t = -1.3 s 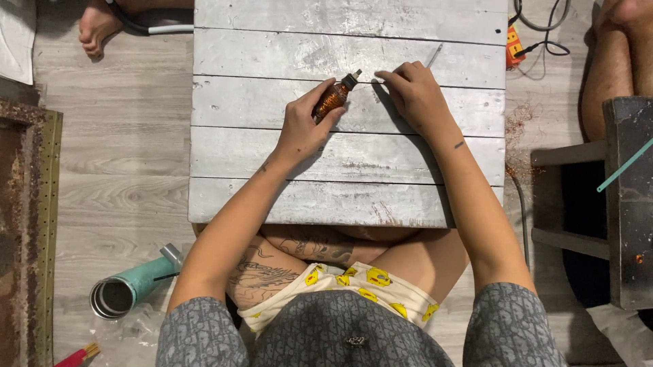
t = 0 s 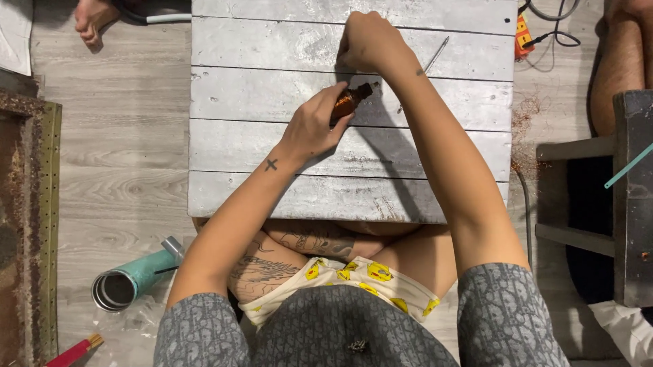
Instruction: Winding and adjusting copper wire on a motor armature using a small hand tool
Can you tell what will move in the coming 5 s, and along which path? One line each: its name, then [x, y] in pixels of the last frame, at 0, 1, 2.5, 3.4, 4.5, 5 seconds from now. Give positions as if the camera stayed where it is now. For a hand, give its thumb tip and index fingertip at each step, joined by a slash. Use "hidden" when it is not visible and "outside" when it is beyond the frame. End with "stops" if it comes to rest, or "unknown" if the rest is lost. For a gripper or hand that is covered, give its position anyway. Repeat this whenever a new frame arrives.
copper-wound motor armature: [347, 103] [335, 82] [336, 82] [337, 83] [373, 117] [369, 125]
thin metal tool with amber handle: [424, 71] [424, 71] [424, 71] [424, 71] [424, 71] [423, 89]
left hand: [347, 115]/[344, 82] [342, 97]/[341, 73] [349, 98]/[339, 67] [348, 100]/[348, 79] [376, 105]/[383, 116] [378, 122]/[377, 125]
right hand: [351, 62]/[344, 53] [346, 101]/[357, 88] [354, 122]/[351, 123] [390, 121]/[385, 119] [379, 121]/[370, 122] [381, 131]/[369, 122]

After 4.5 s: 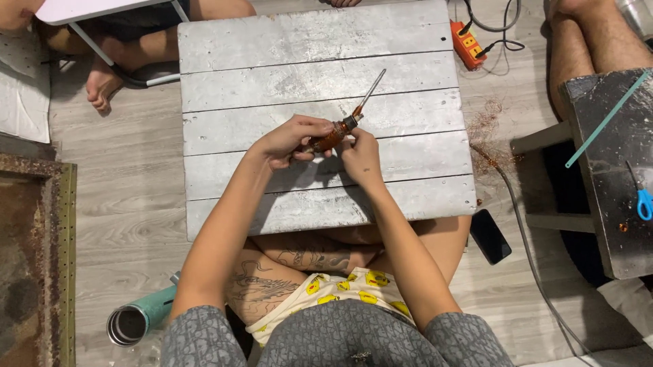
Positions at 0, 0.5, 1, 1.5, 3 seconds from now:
copper-wound motor armature: [331, 136] [330, 142] [338, 136] [333, 127] [331, 112]
left hand: [330, 125]/[340, 133] [333, 138]/[337, 142] [346, 148]/[342, 139] [346, 136]/[344, 125] [331, 94]/[342, 117]
right hand: [344, 140]/[338, 142] [342, 147]/[332, 141] [331, 103]/[340, 117] [333, 86]/[328, 88] [351, 97]/[345, 95]

